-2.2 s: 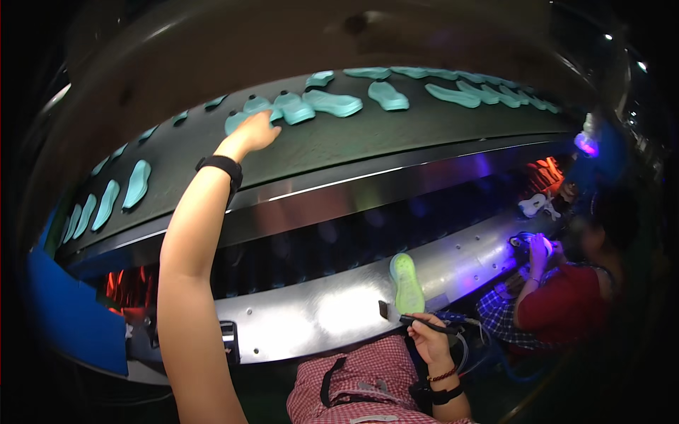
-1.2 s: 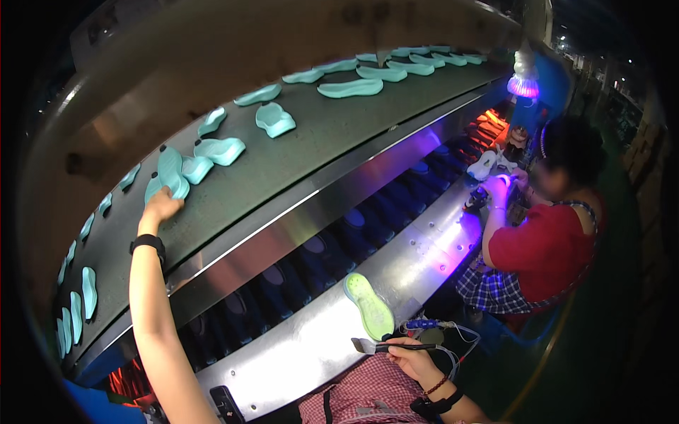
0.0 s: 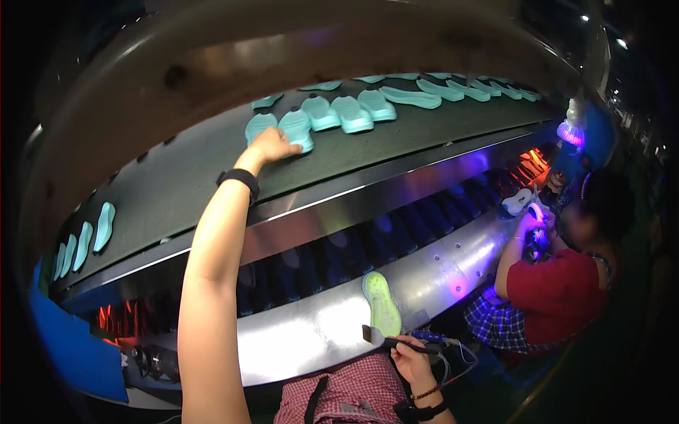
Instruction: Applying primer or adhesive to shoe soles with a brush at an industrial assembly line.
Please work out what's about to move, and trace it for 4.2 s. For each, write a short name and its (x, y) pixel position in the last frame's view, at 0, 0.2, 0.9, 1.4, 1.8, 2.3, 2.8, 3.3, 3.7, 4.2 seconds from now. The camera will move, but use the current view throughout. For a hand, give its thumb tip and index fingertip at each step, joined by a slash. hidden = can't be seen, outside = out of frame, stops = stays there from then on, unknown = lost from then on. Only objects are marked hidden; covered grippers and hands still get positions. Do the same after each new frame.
black-handled glue brush: (397, 342) (393, 345) (397, 360) (364, 357) (323, 357) (305, 383) (305, 400) (314, 398) (325, 387) (306, 381)
turquoise shoe sole: (261, 129) (258, 140) (278, 370) (277, 370) (313, 372) (296, 355) (293, 367) (263, 354) (249, 352) (262, 327)
left hand: (294, 151)/(279, 141) (268, 161)/(257, 153) (255, 385)/(288, 367) (229, 365)/(270, 357) (266, 359)/(307, 355) (253, 354)/(282, 340) (248, 357)/(283, 348) (213, 360)/(245, 336) (194, 363)/(231, 332) (224, 363)/(256, 337)
right hand: (400, 346)/(400, 338) (398, 348)/(397, 340) (403, 363)/(402, 352) (371, 357)/(365, 349) (322, 359)/(317, 350) (301, 386)/(294, 378) (302, 407)/(291, 397) (310, 404)/(299, 397) (321, 398)/(312, 389) (308, 389)/(301, 378)

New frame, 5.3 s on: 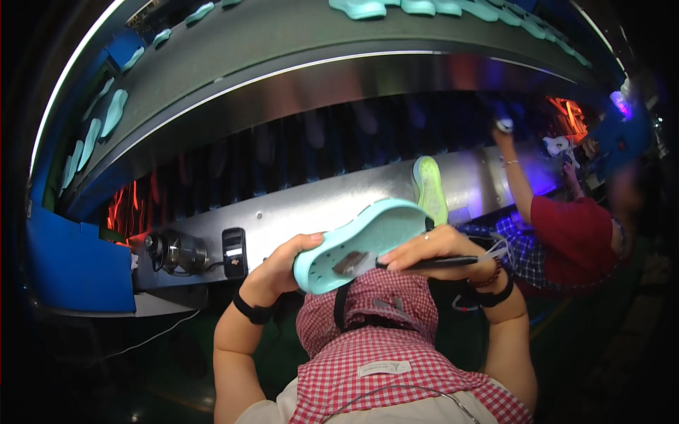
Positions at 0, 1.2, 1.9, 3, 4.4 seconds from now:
black-handled glue brush: (405, 263) (424, 277) (387, 286) (406, 240) (391, 242)
turquoise shoe sole: (361, 244) (323, 229) (326, 235) (314, 216) (333, 179)
left hand: (319, 233)/(346, 238) (264, 213)/(300, 201) (273, 227)/(317, 207) (255, 216)/(303, 185) (293, 207)/(332, 181)
right hand: (411, 276)/(397, 269) (419, 292)/(413, 277) (381, 285)/(374, 275) (396, 252)/(388, 237) (390, 248)/(381, 231)

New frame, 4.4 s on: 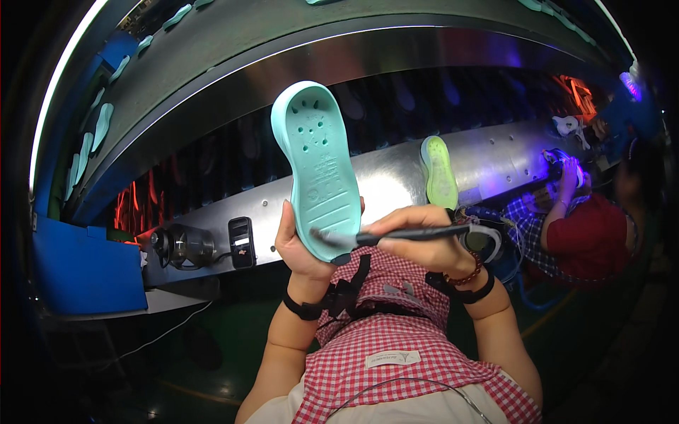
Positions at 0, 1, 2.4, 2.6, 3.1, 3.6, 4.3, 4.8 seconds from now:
black-handled glue brush: (387, 235) (409, 265) (443, 208) (448, 199) (443, 202) (448, 206) (460, 205) (456, 207)
turquoise shoe sole: (317, 173) (371, 228) (270, 163) (136, 99) (118, 104) stops
turquoise shoe sole: outside outside outside outside outside outside (280, 48) (351, 215)
left hand: (283, 202)/(322, 172) (342, 213)/(364, 209) (223, 190)/(263, 165) (114, 138)/(130, 110) (308, 32)/(274, 11) (315, 19)/outside (227, 77)/(230, 65) (333, 205)/(359, 202)
right hand: (386, 242)/(377, 224) (416, 270)/(395, 269) (455, 211)/(443, 201) (458, 199)/(447, 191) (450, 200)/(441, 194) (454, 204)/(446, 198) (464, 203)/(458, 198) (458, 210)/(458, 196)

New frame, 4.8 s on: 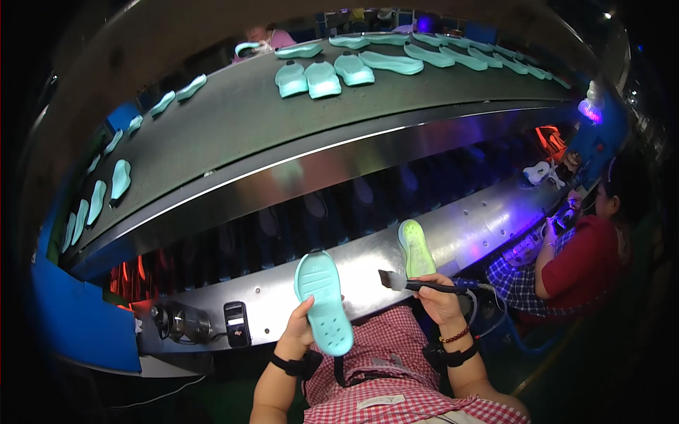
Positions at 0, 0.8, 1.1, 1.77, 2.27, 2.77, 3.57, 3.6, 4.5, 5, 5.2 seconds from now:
black-handled glue brush: (420, 285) (342, 301) (370, 308) (366, 305) (372, 303) (369, 314) (391, 320) (394, 322) (368, 343) (368, 311) (376, 313)
turquoise shoe sole: (323, 302) (335, 308) (320, 308) (299, 293) (290, 286) (313, 266) (348, 307) (345, 309) (311, 297) (294, 290) (287, 289)
left hand: (307, 294)/(333, 289) (297, 299)/(327, 285) (283, 294)/(321, 285) (255, 296)/(296, 270) (241, 291)/(284, 260) (281, 292)/(316, 275) (314, 302)/(338, 301) (314, 304)/(336, 301) (263, 288)/(312, 275) (239, 291)/(281, 258) (229, 290)/(276, 257)
right hand: (422, 288)/(421, 276) (336, 308)/(331, 297) (364, 320)/(354, 312) (361, 322)/(351, 312) (369, 321)/(360, 310) (364, 321)/(355, 312) (398, 330)/(382, 324) (401, 334)/(385, 329) (362, 347)/(354, 337) (365, 319)/(356, 305) (372, 326)/(362, 316)

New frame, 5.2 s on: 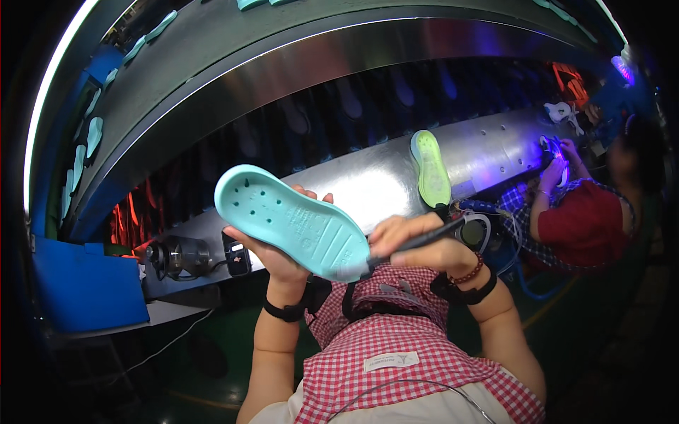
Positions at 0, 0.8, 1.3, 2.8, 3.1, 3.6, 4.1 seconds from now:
black-handled glue brush: (399, 250) (383, 238) (389, 258) (432, 205) (420, 204) (420, 207) (435, 212)
turquoise shoe sole: (293, 224) (305, 180) (364, 205) (214, 154) (118, 111) stops
turquoise shoe sole: hidden hidden hidden (208, 3) (208, 3) outside outside
left hand: (224, 231)/(277, 183) (269, 215)/(307, 179) (314, 204)/(345, 203) (166, 188)/(207, 153) (94, 143)/(124, 114) (241, 4)/outside (265, 5)/(244, 12)
right hand: (393, 266)/(383, 254) (379, 243)/(368, 225) (388, 274)/(373, 265) (448, 212)/(437, 197) (438, 205)/(429, 194) (430, 205)/(423, 199) (442, 210)/(435, 205)

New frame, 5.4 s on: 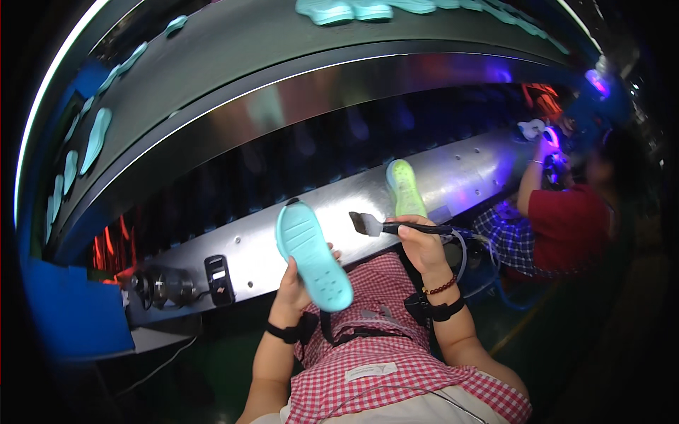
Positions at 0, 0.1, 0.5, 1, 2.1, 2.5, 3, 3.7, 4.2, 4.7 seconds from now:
black-handled glue brush: (398, 227) (383, 238) (331, 255) (354, 255) (359, 251) (359, 256) (361, 279) (361, 313) (354, 303) (362, 305)
turquoise shoe sole: (313, 255) (320, 261) (322, 260) (325, 261) (316, 265) (317, 263) (302, 269) (256, 279) (255, 275) (292, 247)
left hand: (282, 256)/(323, 242) (269, 257)/(327, 239) (280, 254)/(311, 235) (279, 249)/(319, 233) (265, 264)/(288, 237) (268, 253)/(293, 230) (250, 264)/(296, 238) (209, 282)/(254, 245) (204, 277)/(254, 237) (262, 269)/(296, 248)
right hand: (400, 230)/(394, 219) (382, 242)/(374, 230) (324, 260)/(318, 247) (343, 265)/(336, 255) (341, 273)/(333, 265) (340, 276)/(332, 267) (354, 292)/(345, 281) (356, 318)/(346, 308) (353, 310)/(342, 300) (353, 313)/(342, 303)

